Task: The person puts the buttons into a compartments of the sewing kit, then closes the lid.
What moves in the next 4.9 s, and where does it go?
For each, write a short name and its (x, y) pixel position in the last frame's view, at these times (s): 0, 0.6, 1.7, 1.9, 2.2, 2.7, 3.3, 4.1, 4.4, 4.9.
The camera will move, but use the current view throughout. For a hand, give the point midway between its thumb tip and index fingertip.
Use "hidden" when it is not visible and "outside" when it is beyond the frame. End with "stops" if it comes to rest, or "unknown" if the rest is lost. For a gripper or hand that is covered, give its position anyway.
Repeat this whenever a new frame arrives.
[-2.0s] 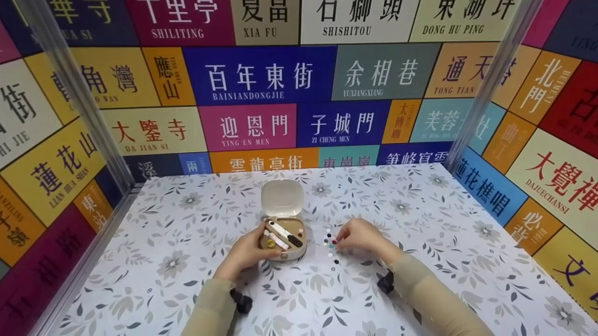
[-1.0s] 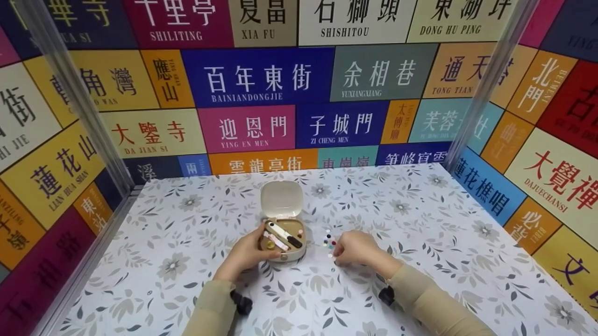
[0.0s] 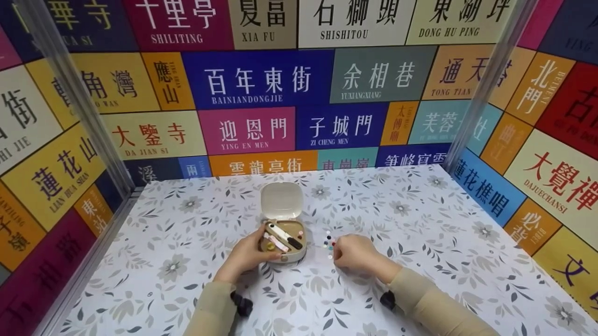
right hand: (344, 258) (344, 259) (344, 250) (345, 246) (345, 241) (339, 237) (339, 234) (332, 229) (329, 229) (325, 228)

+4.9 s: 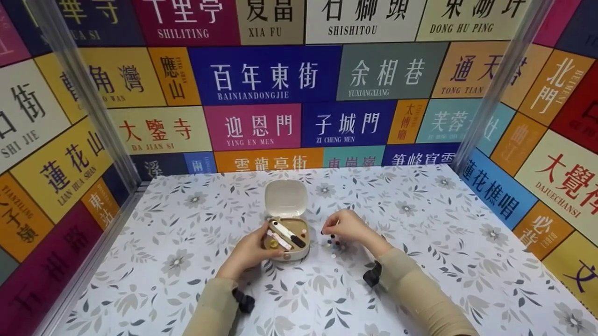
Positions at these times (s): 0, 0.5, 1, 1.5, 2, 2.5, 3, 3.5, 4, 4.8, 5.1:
black button: (322, 232) (319, 231) (316, 230) (311, 230) (308, 229) (304, 230) (301, 231) stops
right hand: (329, 227) (327, 226) (323, 225) (318, 223) (315, 223) (311, 224) (308, 224) (306, 226) (305, 226) (310, 223) (323, 220)

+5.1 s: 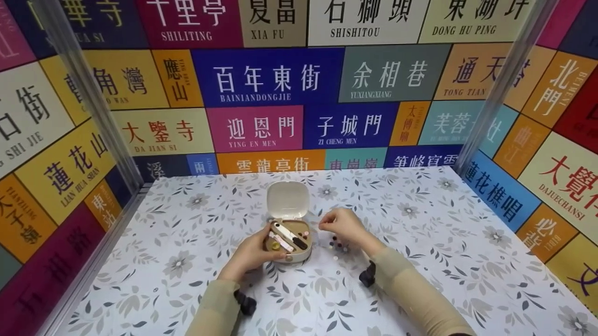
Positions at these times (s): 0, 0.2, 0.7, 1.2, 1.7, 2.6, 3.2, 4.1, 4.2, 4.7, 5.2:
white button: (335, 258) (335, 258) (335, 258) (335, 258) (335, 258) (335, 258) (334, 257) (339, 249) (338, 247) (339, 244) (338, 240)
right hand: (325, 222) (335, 222) (347, 227) (347, 239) (344, 248) (343, 253) (343, 253) (344, 243) (345, 242) (345, 240) (344, 235)

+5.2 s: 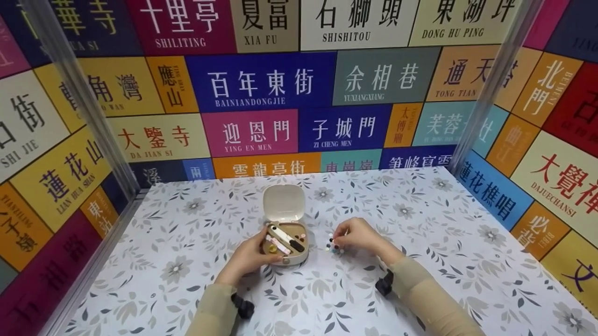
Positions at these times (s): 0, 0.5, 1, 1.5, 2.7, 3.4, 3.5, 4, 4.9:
white button: (334, 242) (332, 238) (330, 235) (327, 234) (317, 234) (311, 232) (310, 232) (305, 229) (301, 232)
right hand: (340, 237) (338, 233) (336, 232) (333, 230) (323, 228) (317, 226) (317, 226) (312, 223) (306, 225)

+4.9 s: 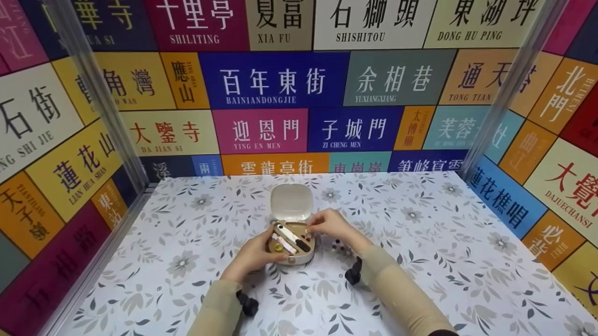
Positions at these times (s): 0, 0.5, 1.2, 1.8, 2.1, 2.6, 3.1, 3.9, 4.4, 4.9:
right hand: (313, 225) (312, 227) (311, 227) (316, 223) (326, 222) (340, 224) (348, 233) (351, 242) stops

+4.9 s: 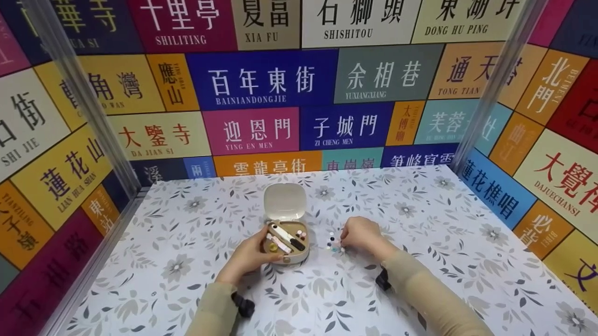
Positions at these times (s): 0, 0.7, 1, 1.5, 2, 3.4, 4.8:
red button: (341, 244) (342, 244) (341, 243) (341, 230) (339, 228) (333, 221) (325, 221)
right hand: (347, 239) (349, 239) (350, 235) (347, 225) (346, 221) (339, 213) (331, 214)

